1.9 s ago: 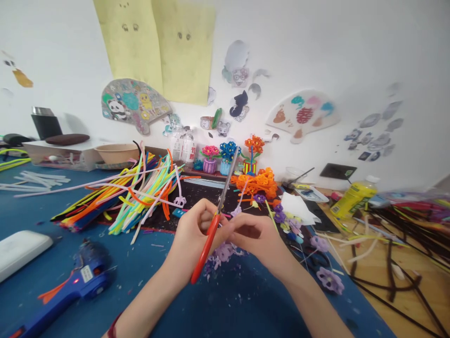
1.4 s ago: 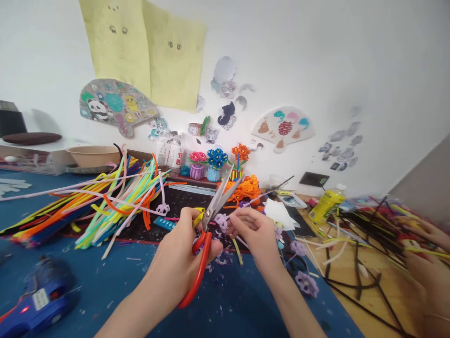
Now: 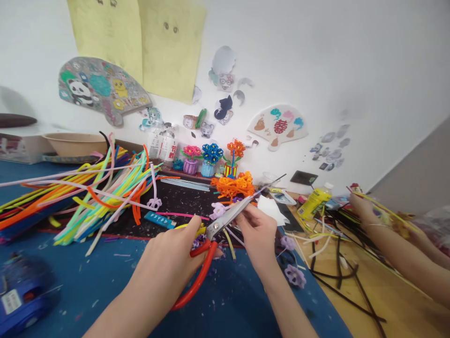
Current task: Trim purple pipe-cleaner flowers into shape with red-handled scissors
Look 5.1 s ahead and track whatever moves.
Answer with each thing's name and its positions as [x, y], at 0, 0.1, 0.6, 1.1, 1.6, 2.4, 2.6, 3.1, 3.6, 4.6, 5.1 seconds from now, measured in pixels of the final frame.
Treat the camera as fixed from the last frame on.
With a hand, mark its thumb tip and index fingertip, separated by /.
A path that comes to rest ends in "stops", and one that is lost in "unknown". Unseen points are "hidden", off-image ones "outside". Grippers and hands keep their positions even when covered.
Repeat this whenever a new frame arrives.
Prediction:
red-handled scissors: [211, 232] [211, 232] [211, 229] [213, 233] [193, 214] [171, 202] [169, 202] [161, 200] [180, 207] [191, 212] [187, 211]
light purple pipe-cleaner flower: [219, 211] [218, 211] [216, 215] [216, 215] [216, 216] [197, 205] [196, 204] [203, 206] [202, 210] [201, 212] [211, 213]
left hand: [210, 245]/[199, 236] [209, 245]/[199, 237] [211, 246]/[196, 240] [214, 245]/[201, 240] [201, 221]/[182, 229] [196, 212]/[179, 213] [195, 215]/[176, 210] [186, 210]/[173, 212] [192, 223]/[177, 222] [204, 227]/[187, 224] [206, 222]/[189, 218]
right hand: [235, 210]/[229, 217] [235, 210]/[229, 217] [240, 206]/[237, 208] [234, 210]/[231, 209] [226, 227]/[219, 225] [221, 219]/[222, 224] [222, 218]/[222, 223] [231, 216]/[230, 219] [228, 216]/[230, 219] [208, 231]/[205, 244] [215, 219]/[210, 236]

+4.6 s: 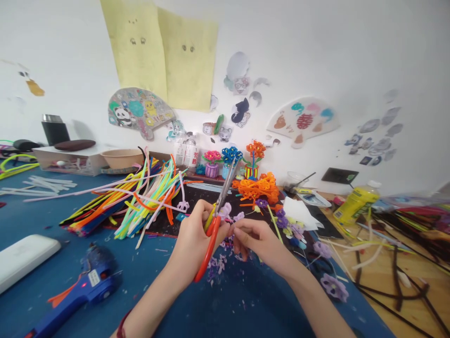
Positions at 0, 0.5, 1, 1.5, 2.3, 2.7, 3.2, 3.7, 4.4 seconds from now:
red-handled scissors: [217, 212] [214, 211] [212, 209] [208, 208] [214, 212] [217, 214] [209, 212] [218, 212] [226, 217]
light purple pipe-cleaner flower: [226, 213] [236, 214] [233, 218] [234, 217] [234, 221] [235, 222] [234, 223] [236, 219] [238, 222]
right hand: [234, 230]/[232, 243] [240, 219]/[236, 236] [234, 225]/[233, 243] [238, 223]/[237, 242] [239, 228]/[247, 248] [237, 229]/[246, 250] [239, 227]/[247, 247] [242, 222]/[247, 241] [240, 225]/[248, 246]

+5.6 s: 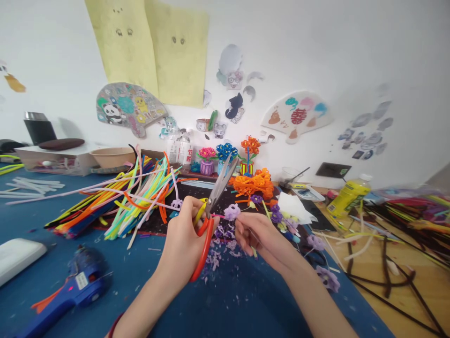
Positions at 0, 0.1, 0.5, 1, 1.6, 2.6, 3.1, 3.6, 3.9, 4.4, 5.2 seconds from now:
red-handled scissors: [209, 208] [212, 209] [221, 217] [214, 210] [213, 214] [209, 207] [209, 208] [206, 206] [205, 204] [210, 208] [212, 208]
light purple pipe-cleaner flower: [231, 212] [230, 214] [229, 222] [228, 216] [227, 215] [232, 209] [227, 217] [226, 214] stops
left hand: [215, 216]/[205, 217] [216, 219]/[208, 217] [219, 227]/[210, 220] [218, 219]/[207, 218] [221, 224]/[209, 218] [213, 216]/[204, 218] [215, 217]/[206, 218] [206, 220]/[200, 218] [206, 219]/[201, 215] [206, 222]/[202, 214] [212, 220]/[204, 215]
right hand: [237, 215]/[242, 235] [234, 218]/[239, 238] [229, 225]/[234, 247] [232, 221]/[236, 244] [233, 219]/[236, 240] [240, 213]/[246, 229] [229, 219]/[232, 242] [229, 218]/[229, 237] [227, 221]/[228, 239] [225, 224]/[228, 245] [226, 221]/[229, 243]

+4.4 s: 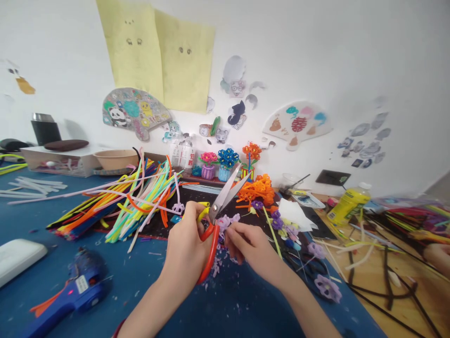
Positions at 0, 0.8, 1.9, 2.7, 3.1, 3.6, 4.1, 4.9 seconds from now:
red-handled scissors: [213, 213] [215, 213] [211, 213] [203, 219] [202, 217] [210, 215] stops
light purple pipe-cleaner flower: [225, 223] [226, 221] [234, 214] [230, 223] [231, 221] [230, 223] [223, 229] [233, 221]
left hand: [209, 227]/[205, 219] [215, 225]/[207, 219] [218, 224]/[207, 220] [224, 225]/[207, 220] [214, 218]/[202, 220] [221, 225]/[209, 223] [215, 223]/[204, 222] [233, 228]/[214, 221]
right hand: [227, 230]/[230, 251] [229, 227]/[231, 249] [241, 217]/[238, 236] [233, 229]/[236, 253] [237, 226]/[239, 249] [232, 229]/[235, 253] [228, 231]/[228, 250] [233, 230]/[232, 250]

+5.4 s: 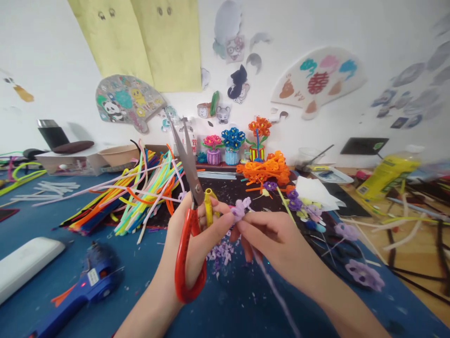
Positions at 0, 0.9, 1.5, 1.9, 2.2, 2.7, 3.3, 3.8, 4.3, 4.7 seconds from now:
red-handled scissors: [197, 197] [208, 209] [197, 200] [183, 192] [191, 194] [196, 195] [192, 194] [192, 195] [200, 197] [194, 195]
light purple pipe-cleaner flower: [240, 208] [240, 207] [232, 210] [223, 209] [230, 214] [235, 218] stops
left hand: [232, 213]/[218, 209] [237, 216]/[216, 216] [233, 212]/[210, 208] [221, 206]/[214, 210] [227, 212]/[218, 211] [235, 215]/[224, 212] [230, 215]/[225, 216] [231, 213]/[224, 219] [237, 217]/[221, 213] [233, 212]/[227, 221]
right hand: [235, 224]/[234, 246] [248, 220]/[243, 215] [257, 209]/[254, 212] [245, 213]/[242, 216] [244, 221]/[239, 219] [243, 218]/[245, 225] [252, 209]/[250, 217] [247, 222]/[244, 224] [249, 224]/[245, 231] [257, 223]/[254, 229]

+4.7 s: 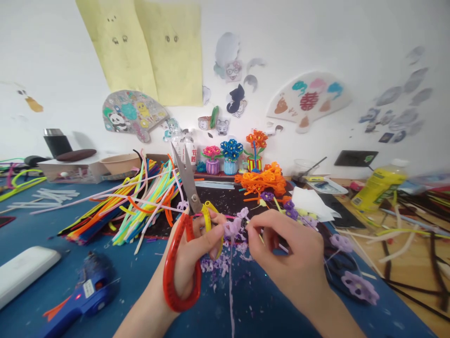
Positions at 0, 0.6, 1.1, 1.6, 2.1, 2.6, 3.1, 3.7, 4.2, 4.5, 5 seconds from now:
red-handled scissors: [194, 205] [198, 206] [194, 205] [197, 206] [190, 204] [179, 202] [195, 225] [205, 229] [199, 224] [203, 226] [179, 211]
light purple pipe-cleaner flower: [233, 226] [232, 230] [232, 228] [231, 230] [230, 224] [234, 218] [234, 219] [235, 219] [238, 213] [234, 219] [233, 221]
left hand: [231, 222]/[225, 230] [230, 224]/[218, 222] [229, 222]/[216, 222] [230, 224]/[216, 221] [224, 221]/[220, 224] [220, 216]/[216, 215] [224, 224]/[207, 222] [224, 226]/[205, 222] [222, 222]/[206, 223] [226, 227]/[208, 218] [211, 212]/[194, 212]
right hand: [253, 232]/[250, 239] [244, 238]/[242, 238] [249, 234]/[248, 238] [243, 236]/[241, 239] [240, 237]/[239, 239] [235, 233]/[236, 241] [237, 236]/[239, 247] [235, 238]/[238, 249] [239, 229]/[239, 238] [235, 238]/[236, 248] [234, 236]/[238, 251]

